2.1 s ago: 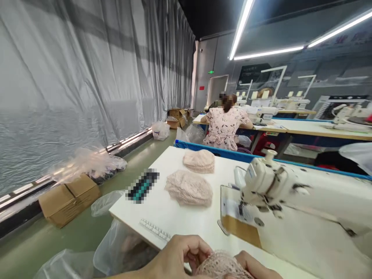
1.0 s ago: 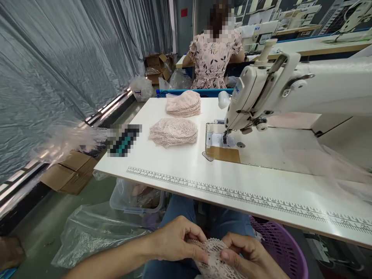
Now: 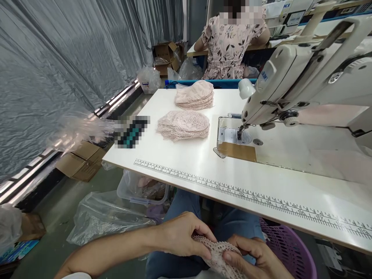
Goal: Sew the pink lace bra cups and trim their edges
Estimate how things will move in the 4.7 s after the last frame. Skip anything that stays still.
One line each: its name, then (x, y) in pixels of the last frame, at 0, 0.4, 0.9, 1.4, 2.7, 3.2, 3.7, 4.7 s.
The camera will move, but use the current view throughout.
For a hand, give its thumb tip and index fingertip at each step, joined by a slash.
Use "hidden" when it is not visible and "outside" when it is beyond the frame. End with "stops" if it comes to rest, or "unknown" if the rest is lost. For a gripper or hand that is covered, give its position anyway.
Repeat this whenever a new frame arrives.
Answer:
pink lace bra cup: (221, 257) (218, 260) (221, 259) (224, 255) (227, 262) (222, 265) (227, 267) (241, 234)
left hand: (215, 260)/(221, 249) (225, 256)/(218, 256) (223, 259)/(218, 258) (209, 252)/(217, 252) (230, 259)/(224, 253) (235, 266)/(226, 252) (236, 260)/(220, 255) (261, 263)/(268, 243)
right hand: (220, 250)/(229, 269) (218, 252)/(230, 270) (222, 244)/(227, 259) (237, 238)/(242, 251) (224, 252)/(235, 266) (229, 258)/(232, 268) (240, 266)/(246, 275) unknown

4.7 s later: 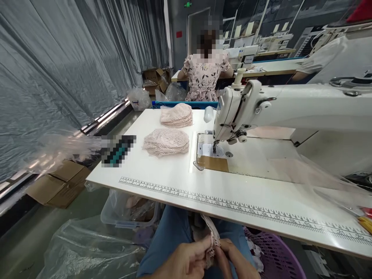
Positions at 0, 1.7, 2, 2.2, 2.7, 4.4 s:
pink lace bra cup: (212, 239) (185, 160) (198, 171) (197, 173) (190, 170) (182, 158)
pink lace bra cup: hidden hidden (234, 163) (234, 163) hidden (242, 175)
sheer pink mesh lining piece: (320, 182) (320, 182) (320, 182) (320, 182) (320, 182) (300, 169)
left hand: (223, 260)/(234, 244) (168, 146)/(171, 136) (193, 173)/(199, 165) (194, 177)/(199, 167) (191, 167)/(194, 162) (321, 174)/(305, 162)

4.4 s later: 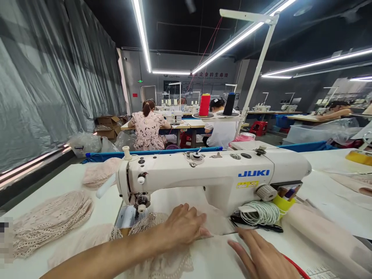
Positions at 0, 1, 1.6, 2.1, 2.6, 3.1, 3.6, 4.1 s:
sheer pink mesh lining piece: (212, 221) (207, 218) (210, 219) (250, 225) outside hidden hidden outside
left hand: (210, 235)/(205, 219) (214, 191)/(209, 202) (210, 192)/(204, 201) unknown

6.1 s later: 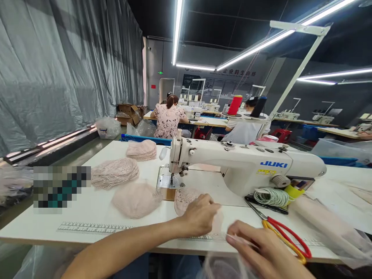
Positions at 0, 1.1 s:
sheer pink mesh lining piece: (221, 244) (197, 219)
left hand: (214, 213)/(221, 214) (187, 212)/(191, 216)
right hand: (221, 234)/(231, 248) (204, 211)/(208, 225)

